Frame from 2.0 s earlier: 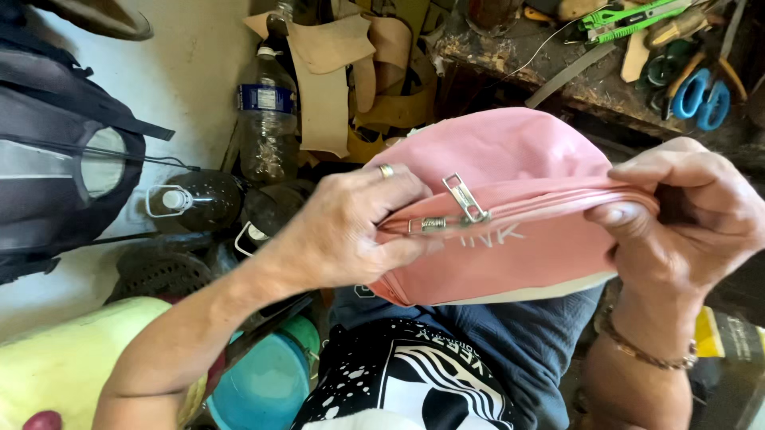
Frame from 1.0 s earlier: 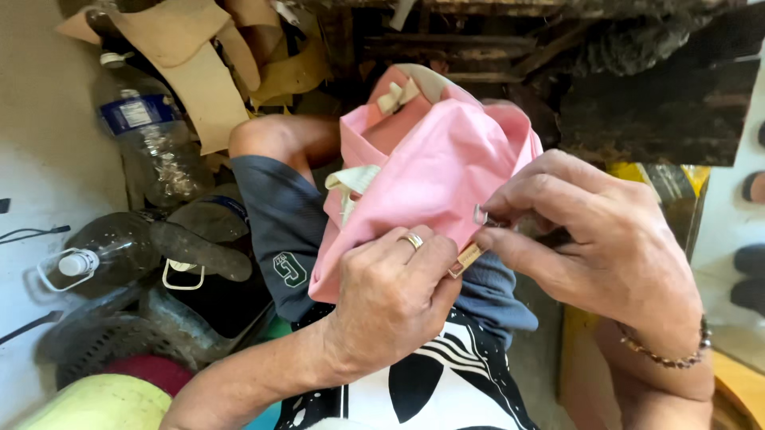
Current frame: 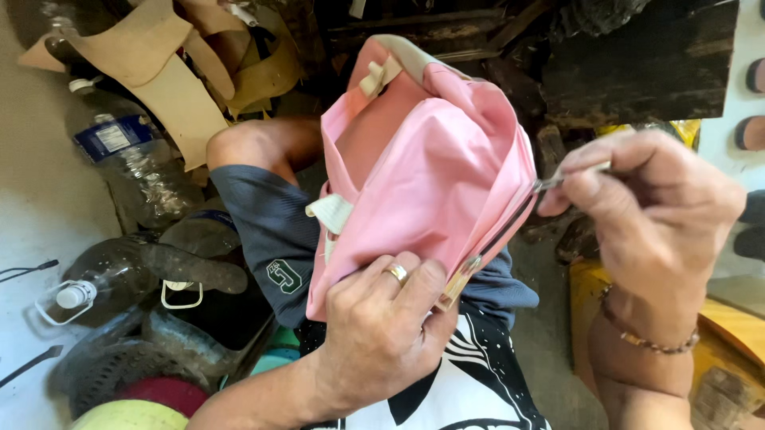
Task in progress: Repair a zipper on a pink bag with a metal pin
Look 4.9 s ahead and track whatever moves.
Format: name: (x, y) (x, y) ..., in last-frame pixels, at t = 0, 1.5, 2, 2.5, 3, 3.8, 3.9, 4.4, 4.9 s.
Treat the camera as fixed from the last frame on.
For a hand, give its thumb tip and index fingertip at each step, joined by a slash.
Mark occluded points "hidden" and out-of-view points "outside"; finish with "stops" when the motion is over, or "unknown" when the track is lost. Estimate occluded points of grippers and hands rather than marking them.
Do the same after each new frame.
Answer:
pink zippered bag: (424, 173) (395, 161) (403, 168) (405, 182) (404, 177) (392, 177) (394, 181) (396, 179) (401, 150)
left hand: (435, 282)/(433, 287) (466, 216)/(426, 249) (457, 214)/(405, 256) (460, 295)/(430, 279) (459, 286)/(431, 281) (438, 243)/(396, 278) (428, 258)/(404, 289) (432, 259)/(417, 281) (444, 232)/(407, 243)
right hand: (568, 161)/(572, 163) (481, 294)/(499, 276) (469, 326)/(481, 310) (459, 317)/(479, 303) (467, 300)/(490, 296) (461, 304)/(485, 297) (458, 300)/(483, 296) (469, 256)/(497, 247) (464, 228)/(484, 216)

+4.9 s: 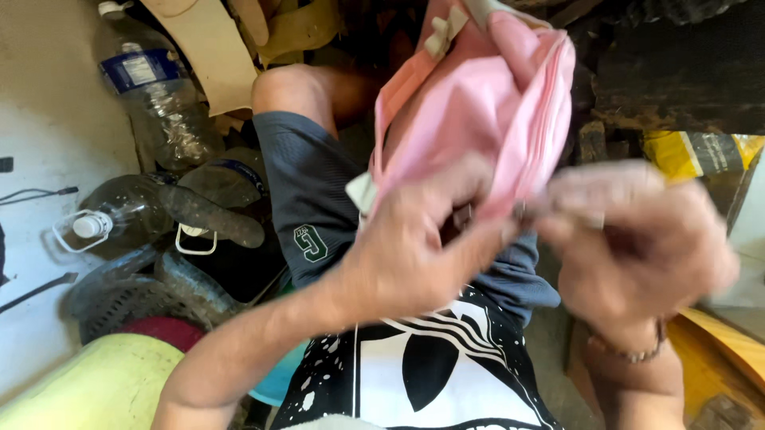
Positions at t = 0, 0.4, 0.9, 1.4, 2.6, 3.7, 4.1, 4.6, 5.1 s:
pink zippered bag: (478, 125) (408, 102) (388, 110) (380, 108) (395, 120) (399, 120) (397, 126) (395, 126) (407, 124)
left hand: (514, 227)/(469, 232) (432, 161)/(437, 135) (372, 172)/(370, 127) (406, 204)/(391, 140) (451, 190)/(418, 207) (429, 201)/(410, 219) (422, 188)/(408, 215) (428, 196)/(402, 223) (453, 215)/(415, 219)
right hand: (533, 224)/(561, 214) (438, 161)/(469, 150) (391, 174)/(405, 172) (417, 136)/(433, 135) (444, 214)/(455, 210) (440, 251)/(454, 243) (423, 261)/(434, 253) (432, 240)/(450, 238) (456, 219)/(476, 213)

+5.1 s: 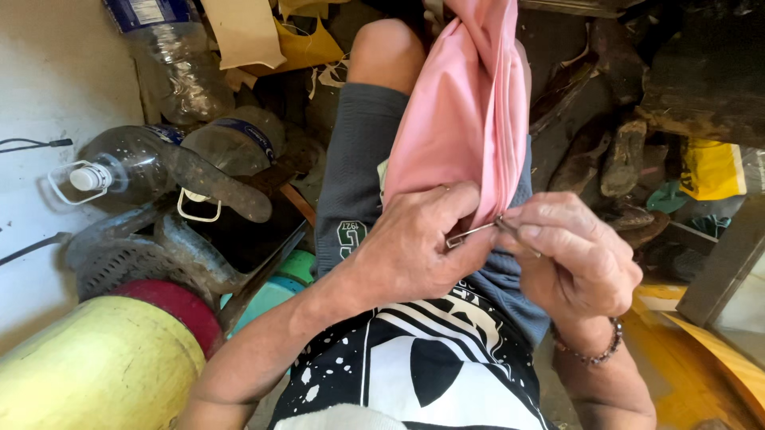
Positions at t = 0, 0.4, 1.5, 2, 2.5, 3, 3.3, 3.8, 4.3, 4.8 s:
pink zippered bag: (460, 119) (465, 101) (433, 70) (337, 162) (374, 100) (362, 95) (378, 99) (390, 108) (404, 104) (404, 99)
left hand: (499, 233)/(453, 231) (499, 194)/(453, 205) (464, 146)/(436, 157) (243, 245)/(323, 213) (317, 211)/(277, 187) (376, 185)/(353, 189) (362, 174)/(367, 192) (378, 178)/(394, 182) (407, 201)/(413, 185) (433, 197)/(432, 195)
right hand: (503, 240)/(528, 236) (530, 159)/(545, 164) (510, 129)/(534, 103) (434, 204)/(445, 99) (436, 153)/(531, 156) (457, 136)/(509, 170) (455, 141)/(493, 172) (450, 209)/(517, 192) (429, 218)/(444, 217) (473, 210)/(498, 192)

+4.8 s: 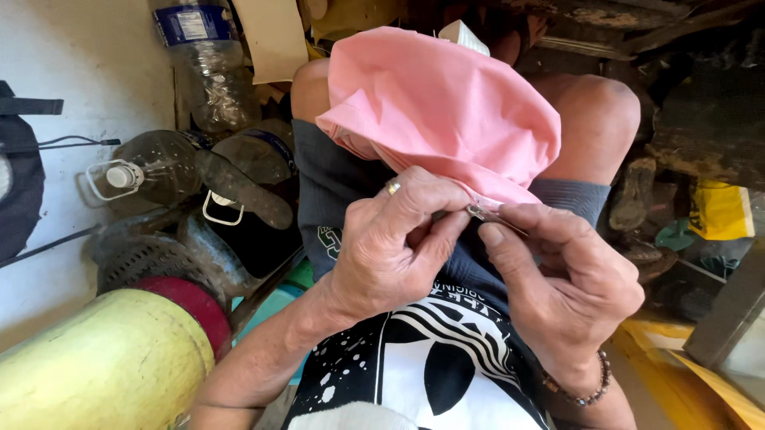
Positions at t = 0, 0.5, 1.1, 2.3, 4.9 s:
pink zippered bag: (440, 119) (436, 126) (441, 127) (458, 118) (472, 114)
left hand: (461, 207)/(461, 204) (450, 217)/(439, 228) (451, 215)/(461, 190) (528, 213)/(535, 186) (456, 167)/(487, 119)
right hand: (493, 224)/(518, 208) (521, 236)/(564, 252) (520, 247)/(545, 245) (557, 243)/(586, 248) (605, 217)/(587, 193)

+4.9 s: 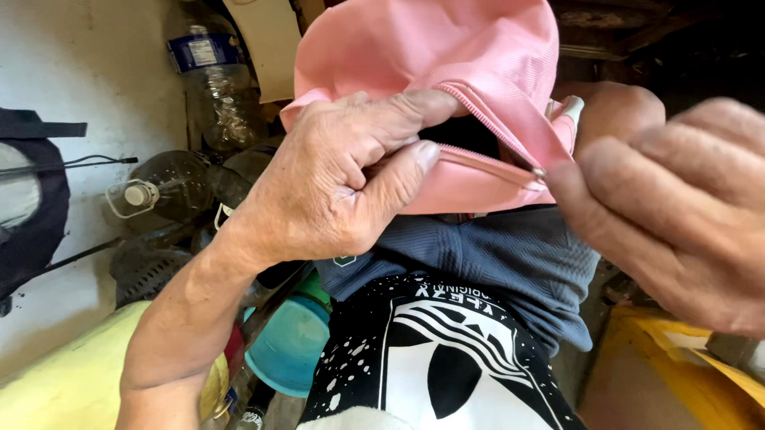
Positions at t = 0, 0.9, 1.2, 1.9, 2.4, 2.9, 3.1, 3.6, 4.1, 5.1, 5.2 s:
pink zippered bag: (448, 102) (478, 102) (485, 90) (459, 67) (455, 62) (420, 61) (411, 63) (468, 115) (528, 174) (491, 226) (508, 236)
left hand: (434, 148)/(462, 104) (423, 118)/(443, 68) (474, 178)/(467, 155) (549, 179)/(494, 191) (482, 164)/(494, 165) (254, 51)/outside (284, 88)/(289, 49) (300, 103)/(335, 134) (414, 249)/(433, 255) (479, 373)/(430, 240) (506, 386)/(432, 279)
right hand: (579, 190)/(563, 170) (614, 199)/(600, 183) (616, 199)/(607, 184) (605, 199)/(575, 170) (622, 186)/(600, 172) (631, 129)/(644, 101) (519, 117)/(578, 58) (717, 165)/(746, 137) (661, 226)/(707, 192) (752, 216)/(736, 213) (748, 248)/(737, 228)

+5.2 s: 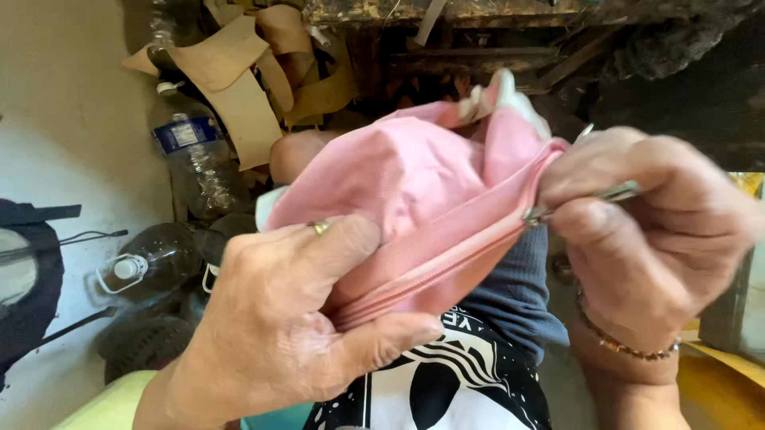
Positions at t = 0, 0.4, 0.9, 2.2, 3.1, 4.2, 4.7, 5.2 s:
pink zippered bag: (412, 215) (401, 206) (404, 216) (384, 219) (371, 212) (359, 209) (344, 207) (296, 190)
left hand: (426, 324)/(363, 257) (420, 295)/(357, 300) (413, 333)/(379, 341) (356, 314)/(347, 308) (322, 305)/(319, 289) (264, 274)/(258, 266) (258, 278)/(252, 271) (88, 229)/(103, 235)
right hand: (569, 193)/(569, 184) (491, 213)/(506, 200) (534, 166)/(535, 181) (497, 174)/(497, 189) (473, 161)/(464, 115) (467, 198)/(474, 208) (444, 147)/(447, 103) (445, 183)/(455, 149)

